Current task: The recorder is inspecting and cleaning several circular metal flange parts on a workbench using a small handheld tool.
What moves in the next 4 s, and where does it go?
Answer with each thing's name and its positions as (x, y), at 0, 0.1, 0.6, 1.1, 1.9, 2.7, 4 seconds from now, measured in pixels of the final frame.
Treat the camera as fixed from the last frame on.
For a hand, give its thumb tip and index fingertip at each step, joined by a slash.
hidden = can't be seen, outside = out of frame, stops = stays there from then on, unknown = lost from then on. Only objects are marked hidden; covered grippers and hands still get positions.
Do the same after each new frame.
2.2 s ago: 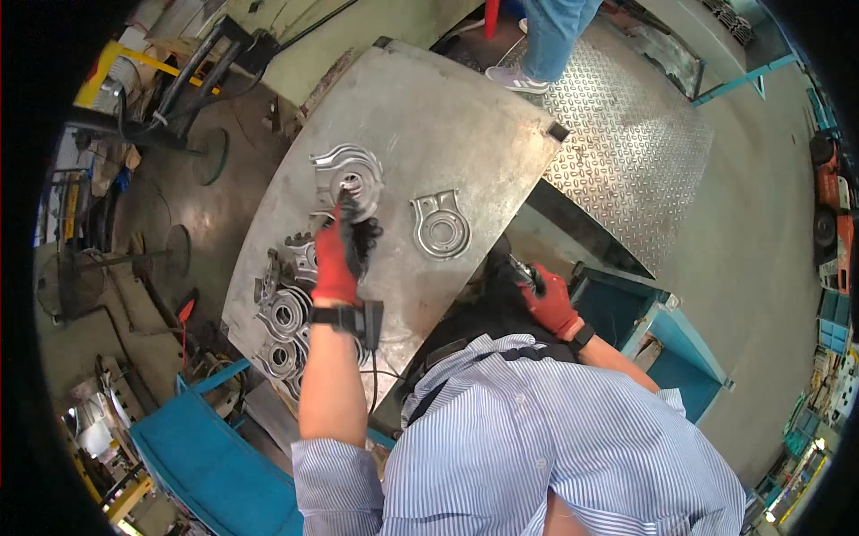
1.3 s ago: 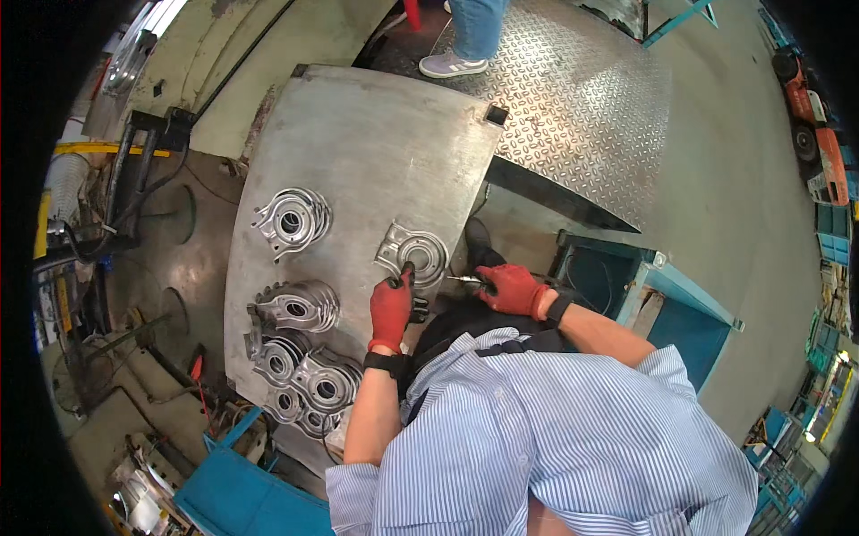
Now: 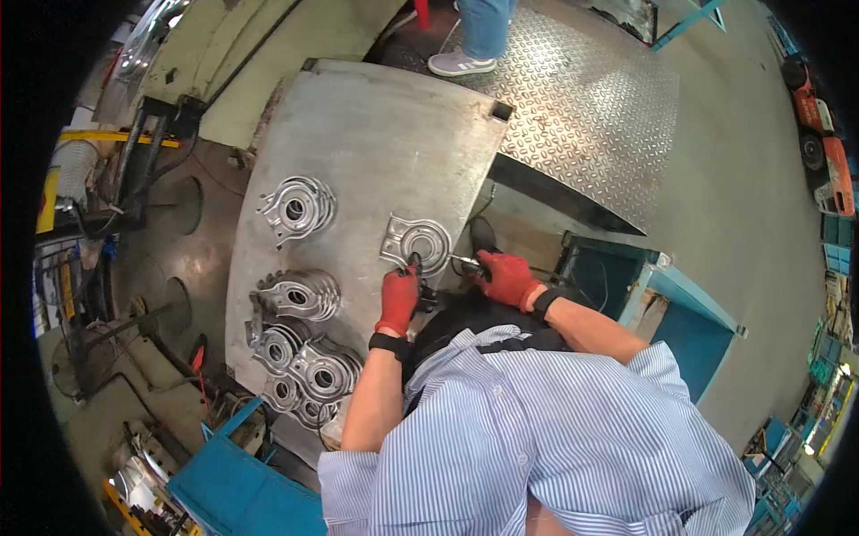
small handheld deburring tool: (475, 264) (484, 248) (508, 232) (515, 209) (541, 196) (517, 236) (519, 228)
circular metal flange: (419, 247) (417, 246) (296, 216) (285, 212) stops
circular metal flange: hidden hidden hidden hidden hidden (286, 217) (397, 237)
left hand: (413, 262)/(411, 278) (411, 264)/(410, 279) (303, 242)/(312, 247) (181, 98)/(168, 113) (154, 60)/(152, 50) (242, 249)/(246, 223) (382, 240)/(367, 246)
right hand: (476, 274)/(480, 255) (482, 263)/(487, 241) (508, 245)/(515, 224) (515, 223)/(521, 202) (532, 203)/(540, 193) (508, 250)/(516, 231) (515, 242)/(520, 220)

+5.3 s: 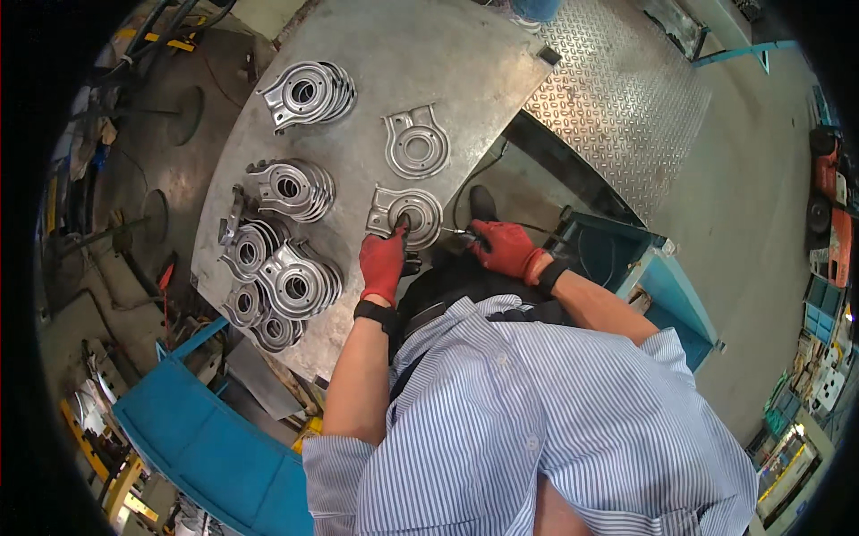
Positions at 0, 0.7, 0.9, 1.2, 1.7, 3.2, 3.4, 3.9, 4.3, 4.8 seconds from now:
small handheld deburring tool: (470, 236) (464, 235) (465, 235) (462, 236) (489, 212) (509, 208) (482, 215) (466, 211) stops
circular metal flange: (408, 217) (408, 218) (407, 218) (406, 220) (393, 220) (290, 92) stops
circular metal flange: (416, 145) (416, 145) (416, 145) (416, 145) (416, 145) (409, 172) (411, 189) stops
left hand: (403, 225)/(392, 239) (401, 226)/(388, 241) (401, 227)/(387, 241) (399, 229)/(383, 241) (389, 224)/(379, 233) (395, 182)/(378, 181) (403, 202)/(377, 210) (412, 203)/(382, 199) stops
right hand: (472, 247)/(472, 226) (463, 248)/(469, 231) (464, 247)/(469, 230) (464, 249)/(466, 230) (487, 227)/(489, 205) (511, 221)/(517, 200) (486, 232)/(490, 208) (465, 227)/(469, 207) stops

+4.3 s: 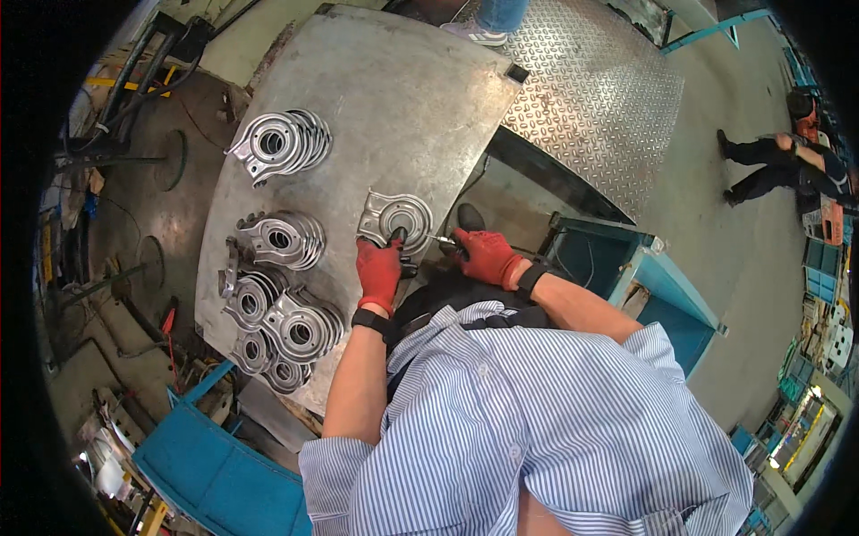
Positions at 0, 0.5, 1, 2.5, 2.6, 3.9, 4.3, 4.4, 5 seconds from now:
small handheld deburring tool: (454, 243) (456, 243) (454, 243) (460, 235) (474, 214) (492, 209) (549, 192) (560, 192) (585, 229)
circular metal flange: (399, 222) (399, 222) (396, 222) (404, 217) (407, 218) (268, 144) stops
left hand: (399, 236)/(372, 231) (398, 236)/(373, 232) (397, 236)/(372, 232) (402, 234)/(372, 233) (402, 235)/(371, 234) (219, 177)/(201, 174) unknown
right hand: (455, 257)/(458, 237) (458, 256)/(460, 238) (456, 257)/(457, 237) (460, 246)/(463, 225) (471, 232)/(475, 209) (491, 222)/(494, 206) (545, 200)/(550, 191) (553, 198)/(557, 191) (581, 227)/(582, 226)

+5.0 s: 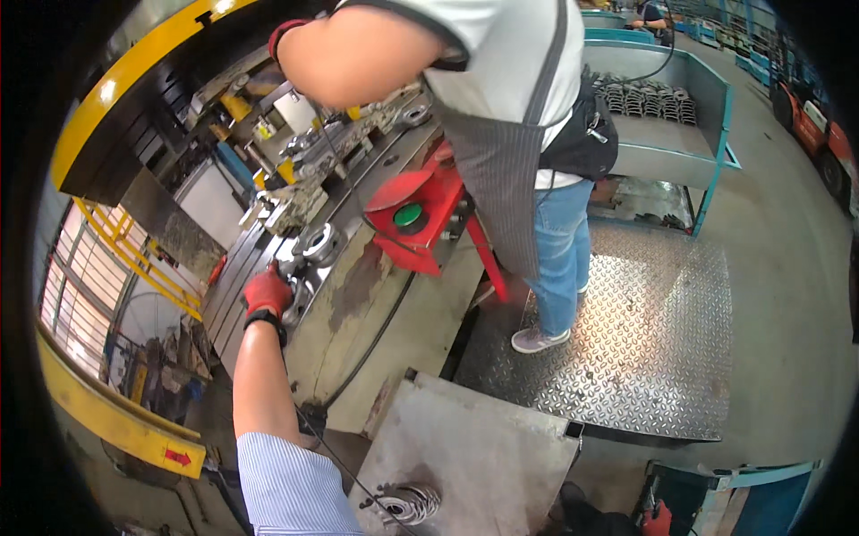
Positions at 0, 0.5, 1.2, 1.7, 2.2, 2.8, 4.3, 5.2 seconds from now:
small handheld deburring tool: (652, 507) (643, 516) (639, 492) (619, 495) (635, 499) (592, 534) outside outside
circular metal flange: hidden hidden (198, 286) (484, 504) (516, 496) outside outside outside
circular metal flange: hidden hidden hidden (439, 501) (473, 506) stops
left hand: (284, 281)/(275, 261) (284, 281)/(279, 270) (204, 308)/(204, 316) (441, 512)/(454, 503) (496, 507)/(501, 503) outside outside outside
right hand: (647, 508)/(651, 503) (637, 521)/(640, 516) (636, 498)/(639, 492) (615, 503)/(618, 497) (630, 504)/(632, 499) outside/(593, 529) outside outside

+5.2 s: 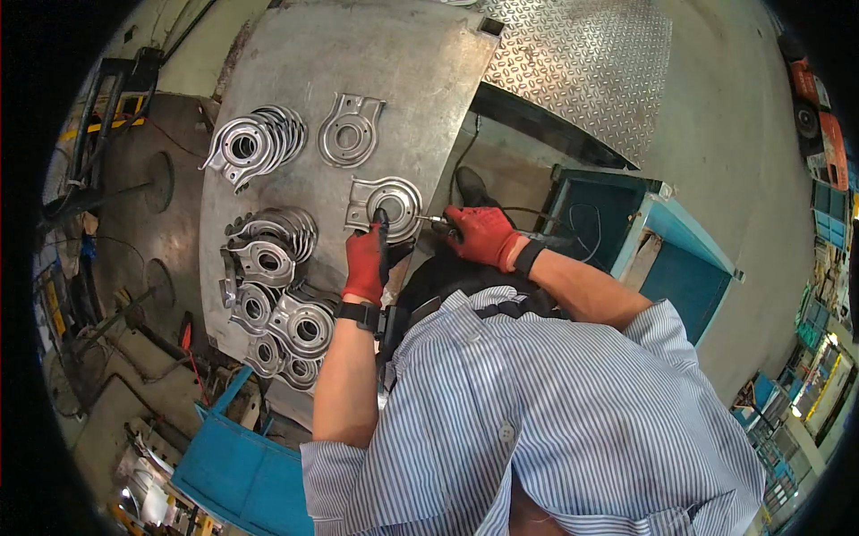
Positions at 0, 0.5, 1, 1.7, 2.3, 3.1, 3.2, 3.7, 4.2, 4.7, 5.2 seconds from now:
small handheld deburring tool: (444, 222) (447, 220) (443, 221) (453, 206) (510, 176) (518, 170) (506, 175) (471, 192) stops
circular metal flange: (388, 209) (386, 208) (381, 212) (384, 208) (321, 175) stops
circular metal flange: (349, 134) (349, 134) (349, 134) (349, 134) (349, 134) (392, 114) (401, 133) (409, 170) stops
left hand: (379, 218)/(390, 227) (377, 219)/(386, 231) (379, 221)/(390, 231) (372, 217)/(381, 228) (353, 150)/(315, 142) (374, 130)/(356, 129) (388, 150)/(368, 152) (398, 181)/(381, 192) (395, 180)/(381, 181) (398, 179)/(382, 178) (397, 180)/(384, 175)
right hand: (447, 237)/(452, 217) (448, 235)/(452, 215) (447, 239)/(449, 216) (456, 224)/(457, 202) (508, 191)/(515, 165) (516, 185)/(521, 167) (507, 190)/(511, 171) (474, 206)/(477, 189) stops

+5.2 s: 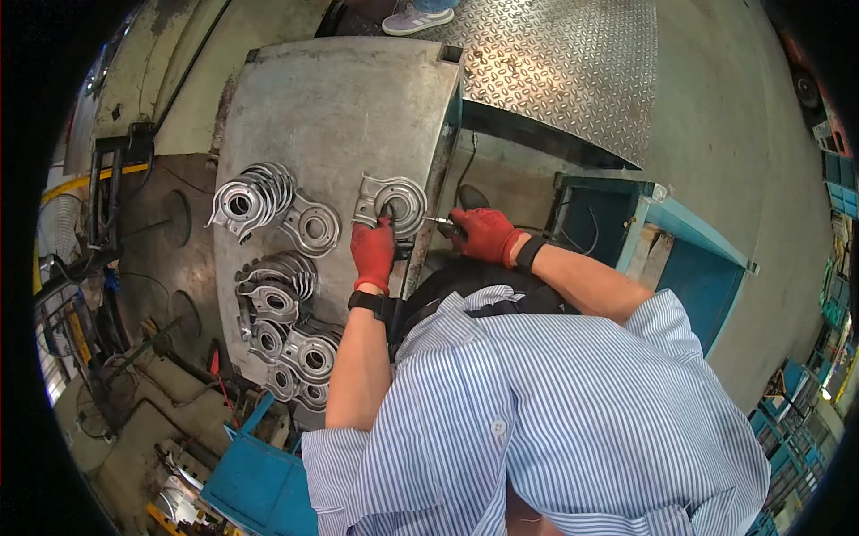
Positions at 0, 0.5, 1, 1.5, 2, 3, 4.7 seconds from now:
small handheld deburring tool: (450, 224) (452, 220) (452, 222) (449, 218) (452, 222) (471, 194) (513, 169)
circular metal flange: (393, 206) (394, 206) (396, 205) (395, 206) (399, 204) (276, 299) hidden
left hand: (385, 216)/(374, 212) (383, 216)/(374, 211) (386, 215)/(375, 212) (384, 215)/(373, 215) (389, 211)/(376, 210) (301, 238)/(272, 241) (111, 128)/(130, 108)
right hand: (454, 238)/(458, 220) (455, 239)/(457, 218) (452, 237)/(454, 214) (452, 234)/(457, 219) (455, 234)/(457, 219) (475, 210)/(476, 185) (510, 179)/(514, 165)

